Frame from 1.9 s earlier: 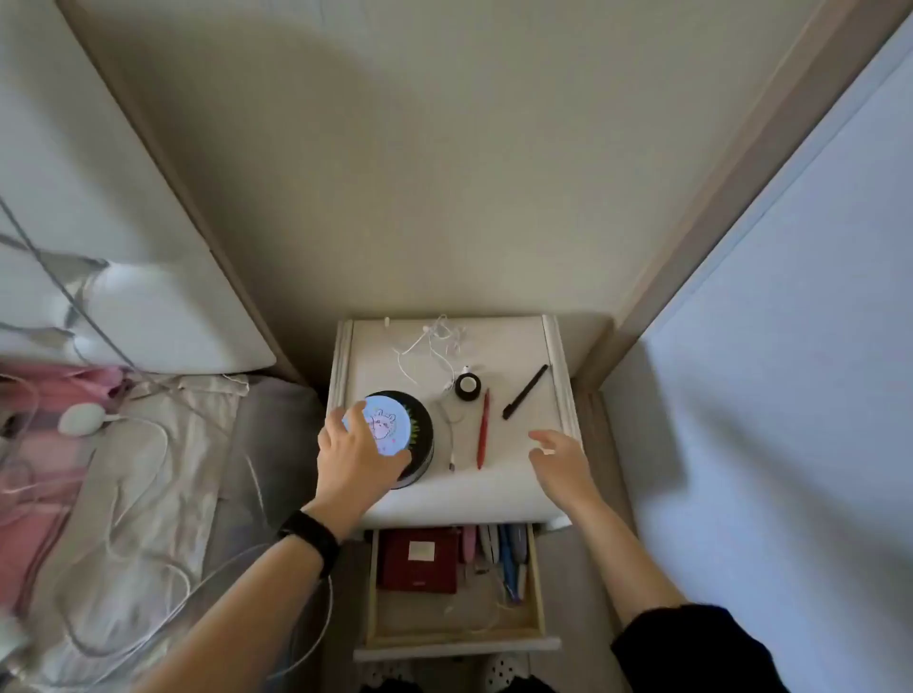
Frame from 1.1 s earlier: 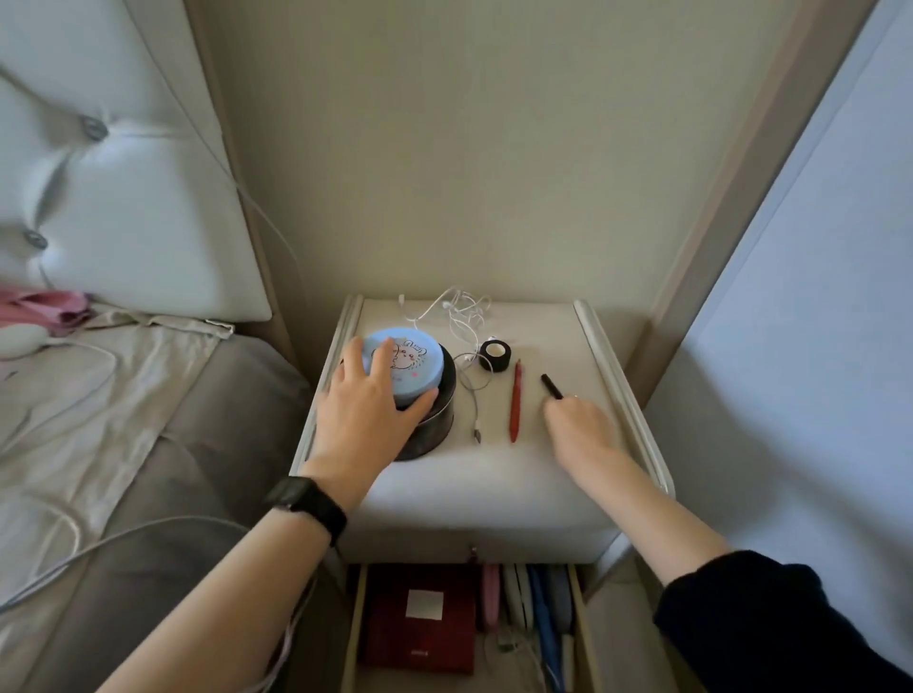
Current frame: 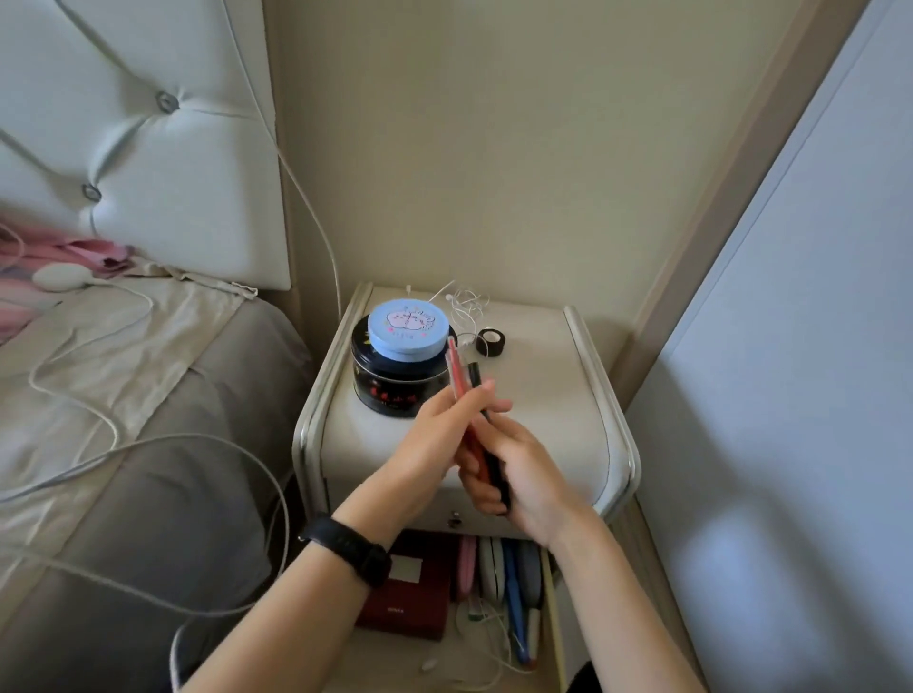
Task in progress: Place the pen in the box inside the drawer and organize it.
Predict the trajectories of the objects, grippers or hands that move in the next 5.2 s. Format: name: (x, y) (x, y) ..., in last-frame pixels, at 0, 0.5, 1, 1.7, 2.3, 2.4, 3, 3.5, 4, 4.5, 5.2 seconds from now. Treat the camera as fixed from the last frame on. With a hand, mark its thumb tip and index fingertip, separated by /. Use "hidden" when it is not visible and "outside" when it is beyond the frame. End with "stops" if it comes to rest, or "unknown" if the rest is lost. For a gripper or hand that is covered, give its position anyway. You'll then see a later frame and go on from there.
black pen: (488, 436) (457, 436) (399, 445) (348, 609) (358, 624) (360, 623) (348, 521) hidden hidden hidden hidden
red pen: (462, 393) (432, 431) (389, 456) (365, 549) (362, 556) (354, 554) (354, 533) (391, 598) (426, 592) hidden hidden
left hand: (493, 383)/(503, 401) (442, 381)/(464, 398) (446, 440)/(412, 485) (370, 573)/(366, 578) (367, 571)/(366, 581) (365, 570)/(366, 578) (360, 542)/(381, 556) (380, 592)/(372, 579) (402, 594)/(420, 562) (422, 616)/(427, 578) (403, 599)/(408, 603)
right hand: (465, 414)/(458, 437) (490, 439)/(467, 447) (468, 436)/(417, 488) (413, 602)/(428, 599) (412, 594)/(427, 591) (409, 592)/(422, 589) (424, 575)/(433, 574) (436, 549)/(435, 535) (437, 549)/(442, 527) (436, 550)/(441, 532) (436, 560)/(442, 535)

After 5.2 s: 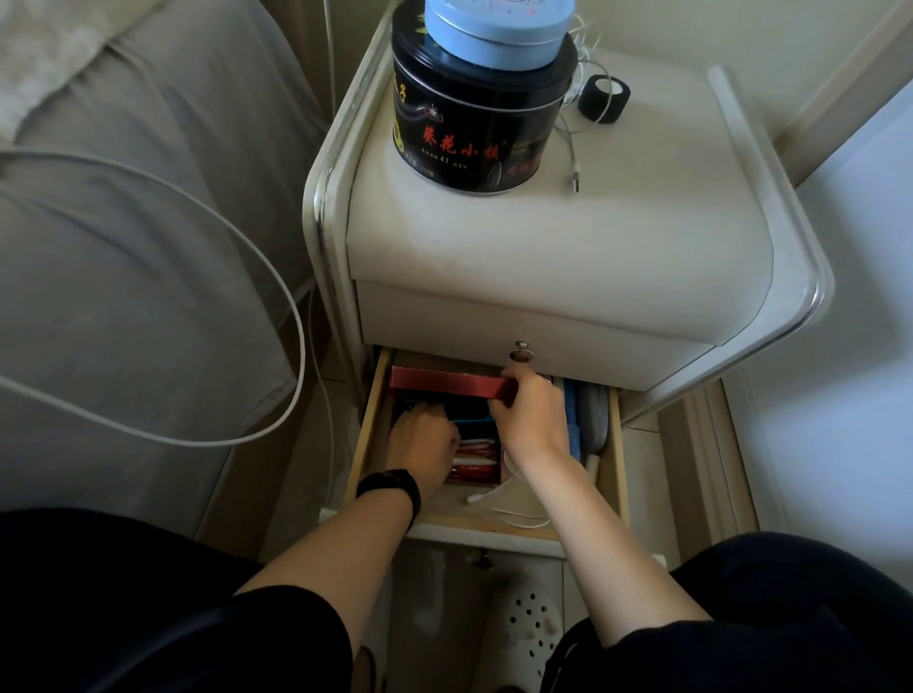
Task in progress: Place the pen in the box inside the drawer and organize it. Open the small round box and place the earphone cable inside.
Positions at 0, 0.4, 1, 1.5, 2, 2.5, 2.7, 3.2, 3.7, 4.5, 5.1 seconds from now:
dark red box with hinged lid: (454, 426) (441, 428) (435, 400) (421, 380) (433, 383) (465, 388) stops
small round tin base: (498, 43) (498, 43) (498, 43) (498, 43) (498, 43) (498, 43) (498, 43) (493, 51) outside outside outside
light blue tin lid: (501, 13) (501, 13) (501, 13) (501, 13) (501, 13) (501, 13) (501, 13) (492, 16) outside outside (648, 17)
left hand: (447, 433)/(452, 436) (327, 422)/(334, 418) (365, 419)/(368, 414) (364, 420)/(369, 415) (363, 421)/(367, 417) (427, 270)/(431, 299) (421, 55)/(440, 97) outside outside outside outside
right hand: (494, 396)/(502, 369) (474, 467)/(486, 416) (436, 436)/(449, 378) (452, 404)/(456, 356) (474, 411)/(482, 365) (533, 309)/(537, 273) (625, 129)/(595, 137) outside outside outside outside

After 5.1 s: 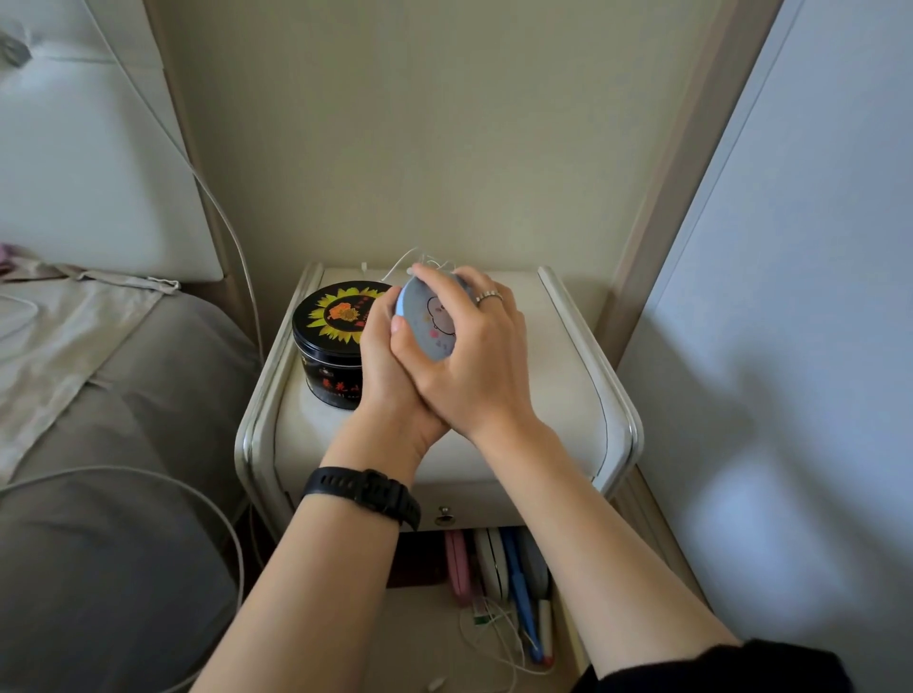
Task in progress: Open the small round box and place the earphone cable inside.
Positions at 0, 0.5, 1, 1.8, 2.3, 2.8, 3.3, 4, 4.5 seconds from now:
small round tin base: (411, 317) (410, 317) (429, 334) (438, 331) (526, 351) (492, 337) stops
light blue tin lid: (435, 317) (444, 316) (503, 339) (444, 382) (520, 372) stops
black tin lid with sunflower print: (341, 319) (341, 319) (341, 319) (341, 319) (341, 319) (338, 309) (334, 311) (322, 320) (311, 317)
left hand: (412, 291)/(458, 289) (418, 291)/(462, 293) (353, 305)/(392, 309) (399, 328)/(404, 291) (337, 312)/(307, 289) (336, 340)/(292, 324) (342, 378)/(304, 338) (387, 397)/(306, 324) (384, 400)/(307, 322)
right hand: (396, 318)/(413, 267) (416, 317)/(427, 264) (512, 301)/(489, 306) (477, 337)/(464, 339) (544, 368)/(549, 360) (346, 302)/(355, 268) (270, 339)/(365, 280) (286, 357)/(329, 286) (301, 363)/(308, 292)

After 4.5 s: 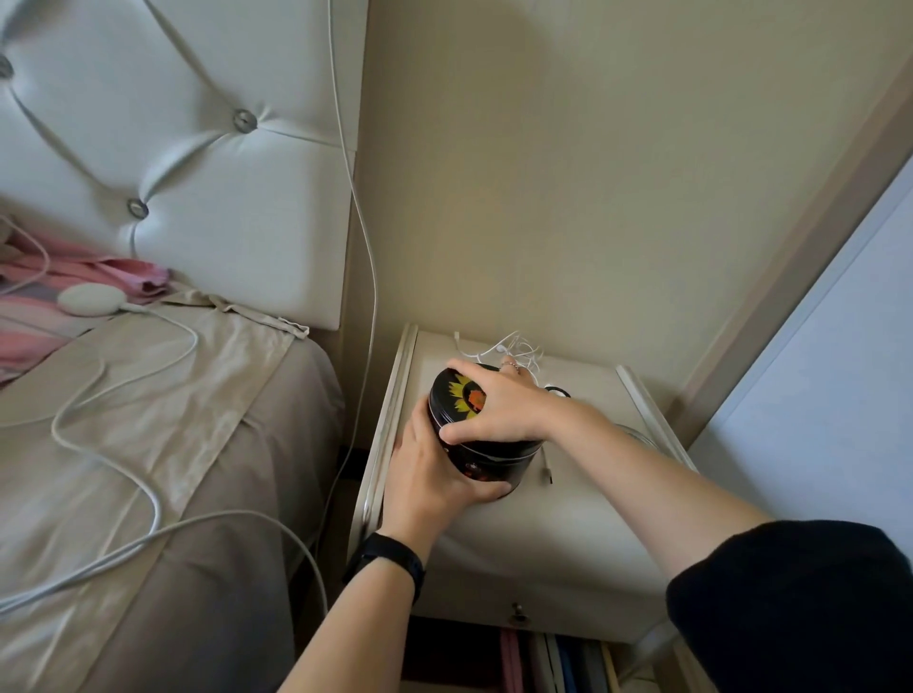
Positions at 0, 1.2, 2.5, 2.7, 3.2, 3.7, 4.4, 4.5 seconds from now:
black tin lid with sunflower print: (481, 402) (621, 382) (600, 399) stops
black tape roll: (556, 393) (556, 393) (556, 393) (553, 401) (524, 338) (493, 397) hidden hidden
left hand: (514, 488)/(438, 393) (478, 385)/(451, 373) (463, 379)/(440, 352) (456, 384)/(433, 358) (434, 395)/(420, 369) (445, 395)/(423, 371) stops
right hand: (439, 436)/(442, 364) (631, 395)/(646, 378) (550, 327)/(547, 296) (564, 404)/(565, 399) (524, 324)/(536, 342) (491, 373)/(496, 373) (494, 406)/(500, 388) (489, 400)/(492, 396)

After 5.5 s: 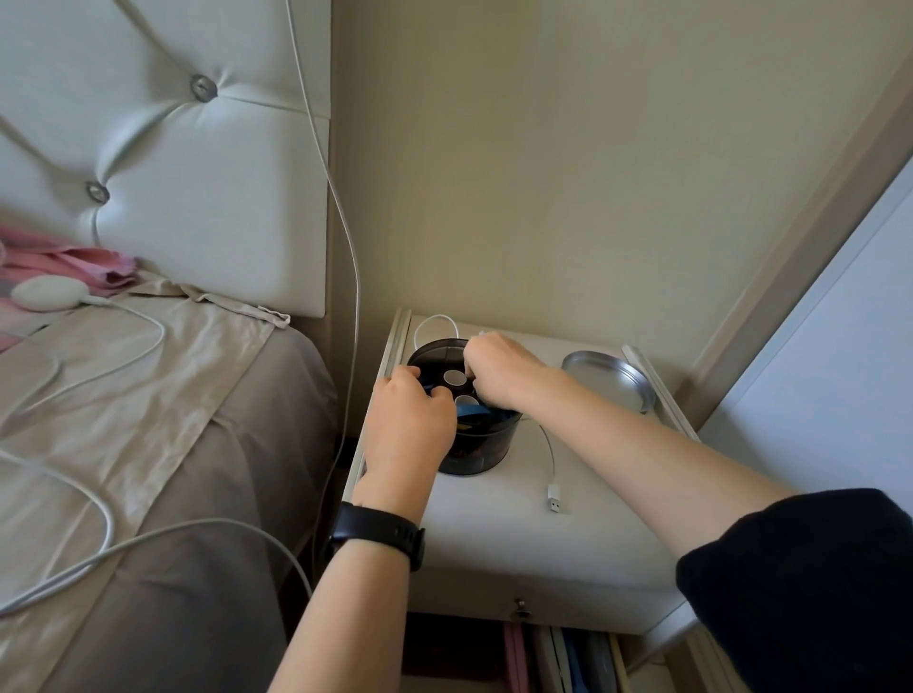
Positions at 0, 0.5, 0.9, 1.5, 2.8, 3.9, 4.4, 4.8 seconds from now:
white wired earphones: (501, 343) (501, 343) (502, 329) (667, 271) (764, 457) (755, 469) (810, 518) (805, 517)
short white USB cable: (548, 444) (548, 444) (548, 444) (597, 364) (583, 414) (599, 361) (649, 434) (662, 426)
left hand: (435, 382)/(414, 360) (422, 378)/(408, 356) (427, 374)/(410, 355) (588, 359)/(562, 300) (559, 380)/(578, 416) (553, 354)/(589, 371) (687, 437)/(671, 470) (726, 508)/(727, 515)
right hand: (486, 385)/(486, 385) (527, 332)/(501, 333) (523, 335)/(500, 326) (679, 246)/(676, 216) (694, 424)/(677, 430) (692, 429)/(671, 466) (734, 378)/(754, 473) (740, 377)/(747, 471)

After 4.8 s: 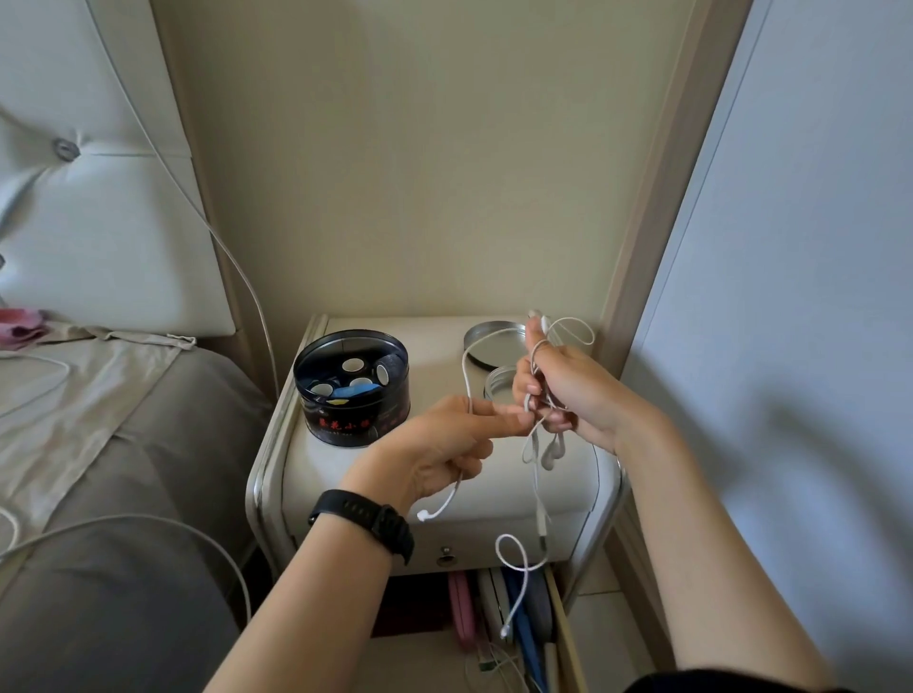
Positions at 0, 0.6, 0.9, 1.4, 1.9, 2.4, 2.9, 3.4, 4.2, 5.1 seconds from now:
white wired earphones: (542, 407) (537, 408) (538, 393) (523, 435) (587, 407) (567, 405) (543, 387) (466, 420) (424, 359) (416, 371)
short white USB cable: (466, 364) (475, 394) (448, 390) (341, 349) (442, 310) (421, 345) (434, 359) stops
left hand: (533, 421)/(534, 426) (530, 439)/(536, 442) (506, 404)/(511, 401) (365, 316)/(367, 299) (483, 334)/(479, 344) (447, 365)/(435, 365) (495, 313)/(524, 324) (448, 398)/(451, 410) (401, 361)/(412, 376) (318, 334)/(325, 351)
right hand: (524, 314)/(537, 387) (530, 303)/(535, 374) (549, 291)/(550, 358) (504, 402)/(534, 432) (567, 353)/(578, 379) (566, 366)/(569, 394) (531, 368)/(510, 360) (510, 411)/(516, 419) (504, 347)/(545, 306) (552, 384)/(553, 353)

